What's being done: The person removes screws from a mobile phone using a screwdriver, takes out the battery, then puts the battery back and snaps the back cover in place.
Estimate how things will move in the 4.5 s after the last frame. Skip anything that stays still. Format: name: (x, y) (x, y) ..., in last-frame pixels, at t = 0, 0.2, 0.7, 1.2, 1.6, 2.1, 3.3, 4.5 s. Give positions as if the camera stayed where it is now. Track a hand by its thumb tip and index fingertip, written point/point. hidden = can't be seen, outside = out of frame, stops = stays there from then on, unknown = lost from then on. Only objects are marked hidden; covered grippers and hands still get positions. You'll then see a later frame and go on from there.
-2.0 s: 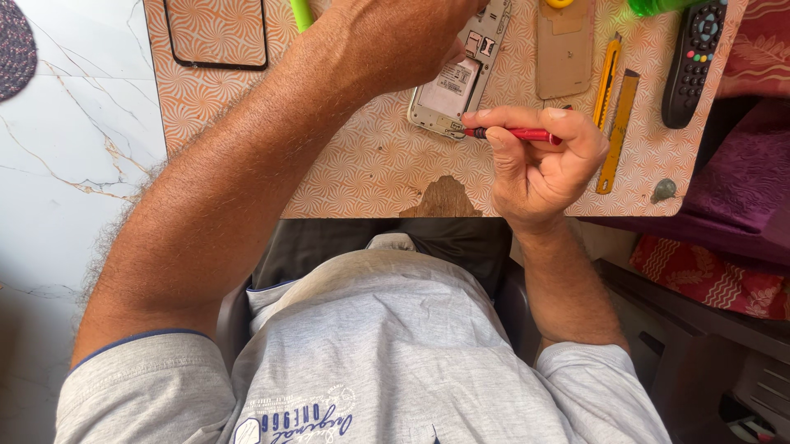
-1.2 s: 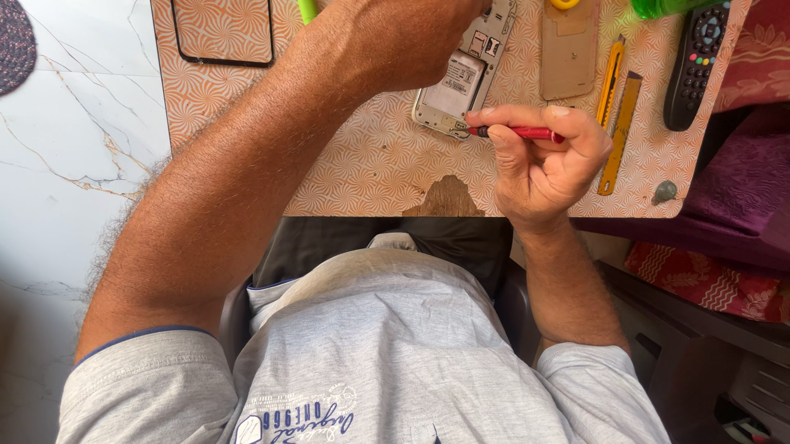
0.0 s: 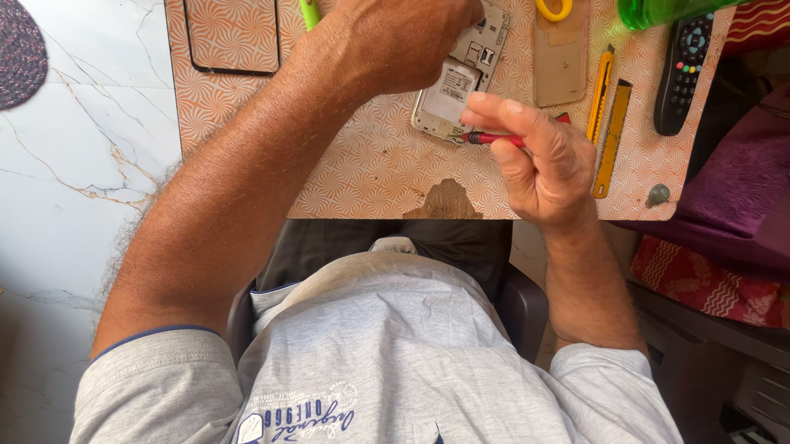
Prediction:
red precision screwdriver: (502, 139) (494, 139) (494, 136) (497, 134) (487, 140) (494, 138) (487, 137) (485, 142)
right hand: (487, 147)/(503, 109) (488, 150)/(506, 112) (481, 146)/(491, 113) (500, 136)/(493, 105) (472, 161)/(481, 127) (479, 142)/(487, 109) (474, 143)/(485, 116) (462, 149)/(480, 119)

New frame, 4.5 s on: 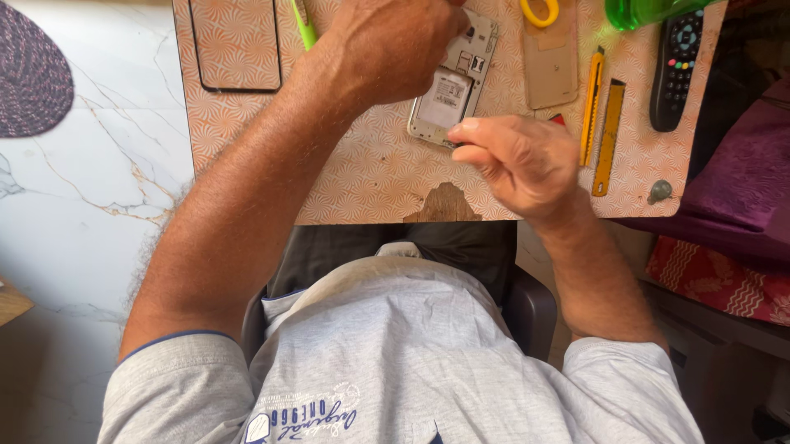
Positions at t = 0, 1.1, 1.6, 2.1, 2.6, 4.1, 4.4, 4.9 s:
red precision screwdriver: (475, 144) (619, 62) (625, 66) (610, 65) (627, 66) (637, 69) (632, 70) (627, 68)
left hand: (420, 48)/(455, 35) (448, 51)/(462, 24) (494, 89)/(493, 72) (508, 99)/(506, 80) (532, 80)/(514, 72) stops
right hand: (454, 152)/(468, 122) (608, 52)/(663, 19) (623, 52)/(677, 23) (616, 47)/(675, 14) (646, 50)/(702, 19) (650, 56)/(717, 29) (645, 55)/(714, 25) (640, 55)/(708, 26)

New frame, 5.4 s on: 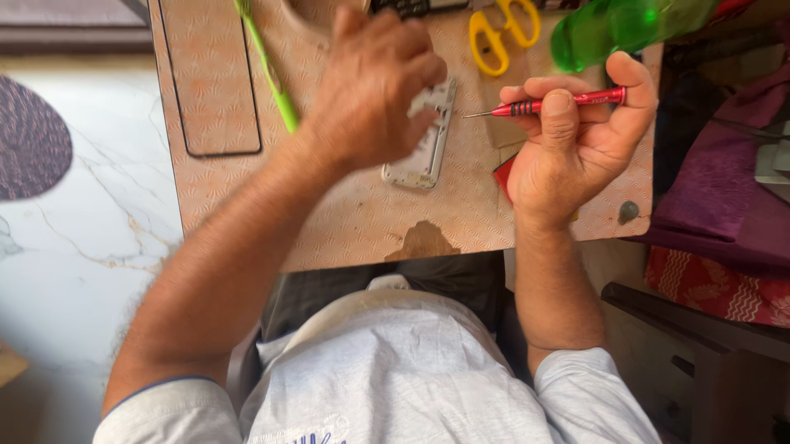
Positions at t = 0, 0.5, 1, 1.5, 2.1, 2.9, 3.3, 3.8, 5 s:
red precision screwdriver: (555, 104) (461, 162) (458, 163) (444, 172) (413, 175) (419, 174) (420, 172) (420, 170) (413, 172)
left hand: (434, 114)/(439, 83) (403, 123)/(414, 87) (397, 124)/(410, 90) (397, 117)/(413, 90) (398, 123)/(410, 91) (397, 124)/(410, 90) (393, 127)/(413, 88) (391, 131)/(411, 89) (393, 138)/(410, 88)
right hand: (561, 89)/(613, 63) (456, 159)/(487, 129) (452, 163)/(481, 134) (438, 173)/(464, 147) (418, 181)/(407, 168) (419, 178)/(413, 157) (414, 184)/(412, 150) (415, 175)/(415, 149) (408, 178)/(410, 163)

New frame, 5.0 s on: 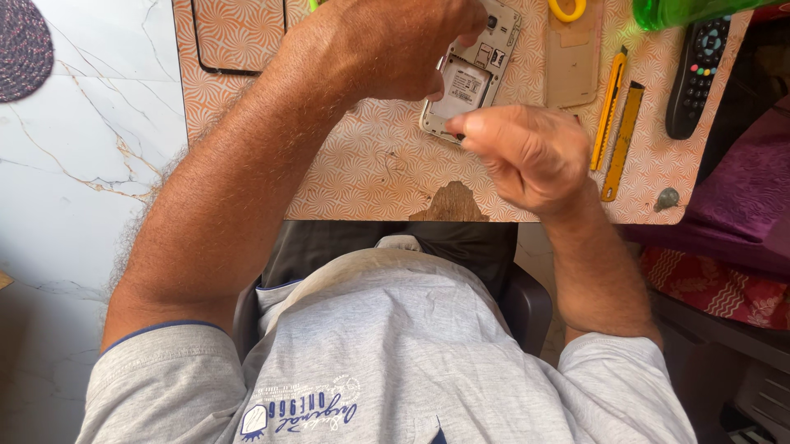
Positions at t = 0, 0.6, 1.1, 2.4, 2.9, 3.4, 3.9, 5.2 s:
red precision screwdriver: (469, 137) (471, 134) (468, 133) hidden hidden (644, 75) (636, 73) (609, 73)
left hand: (434, 95)/(464, 39) (430, 90)/(463, 40) (433, 95)/(463, 40) (423, 101)/(462, 58) (420, 106)/(466, 56) (454, 56)/(483, 21) (468, 56)/(480, 30) (503, 110)/(500, 94)
right hand: (460, 143)/(470, 125) (467, 138)/(469, 114) (463, 149)/(467, 130) (460, 151)/(477, 128) (459, 154)/(473, 147) (633, 61)/(691, 34) (626, 58)/(683, 29) (616, 55)/(674, 17)

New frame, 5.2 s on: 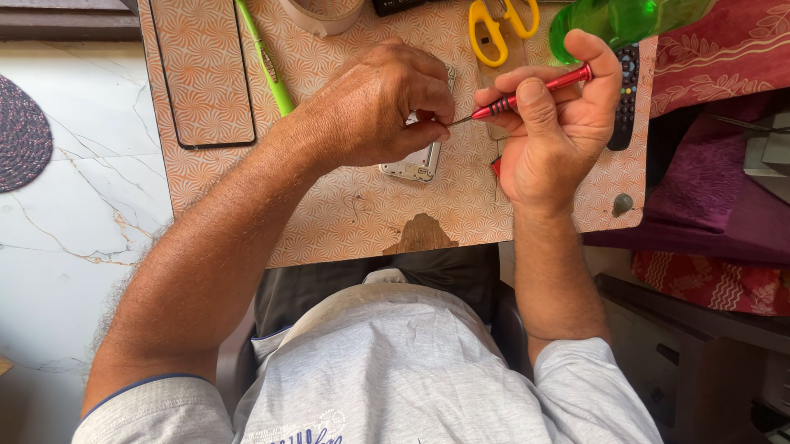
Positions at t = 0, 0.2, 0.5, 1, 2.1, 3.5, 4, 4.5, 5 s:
red precision screwdriver: (528, 95) (529, 96) (536, 101) (528, 102) (441, 169) (412, 164) (400, 168) (401, 173) (402, 166)
left hand: (442, 138)/(436, 125) (441, 134)/(433, 127) (438, 128)/(425, 124) (438, 127)/(425, 118) (394, 124)/(407, 87) (386, 118)/(404, 88) (385, 123)/(408, 83) (389, 128)/(403, 84) (386, 122)/(404, 83)
right hand: (529, 79)/(571, 42) (532, 79)/(571, 45) (536, 87)/(582, 56) (527, 92)/(573, 59) (423, 171)/(427, 152) (399, 186)/(401, 141) (391, 182)/(399, 162) (396, 188)/(398, 162) (403, 168)/(397, 140)

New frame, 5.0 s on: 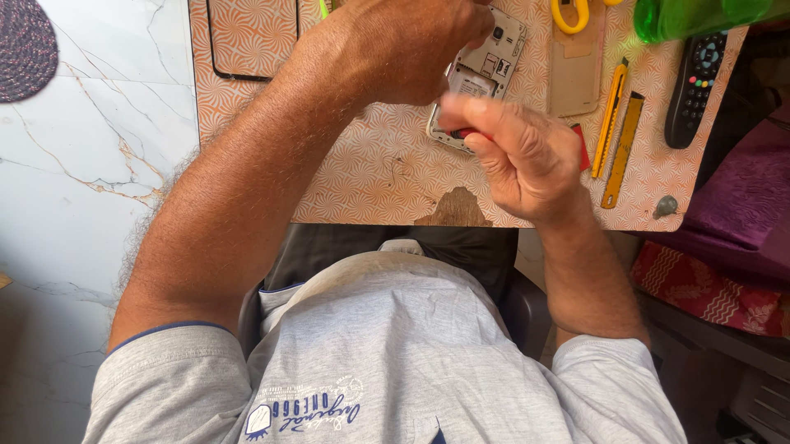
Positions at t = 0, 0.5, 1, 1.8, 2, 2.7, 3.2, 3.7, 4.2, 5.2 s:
red precision screwdriver: (468, 133) (462, 135) (464, 138) (464, 138) (469, 136) (479, 138) (474, 136) (470, 132) (465, 135) (496, 124)
left hand: (437, 84)/(465, 42) (436, 91)/(469, 38) (435, 87)/(468, 40) (433, 91)/(467, 42) (437, 86)/(469, 41) (439, 92)/(471, 42) (436, 95)/(469, 43) (438, 100)/(467, 44) (437, 99)/(466, 41) (430, 93)/(466, 44)
right hand: (466, 136)/(471, 103) (454, 141)/(462, 116) (452, 145)/(459, 124) (453, 149)/(467, 123) (464, 140)/(466, 110) (452, 157)/(472, 113) (456, 151)/(476, 118) (465, 134)/(472, 105) (456, 138)/(462, 118) (467, 126)/(496, 98)

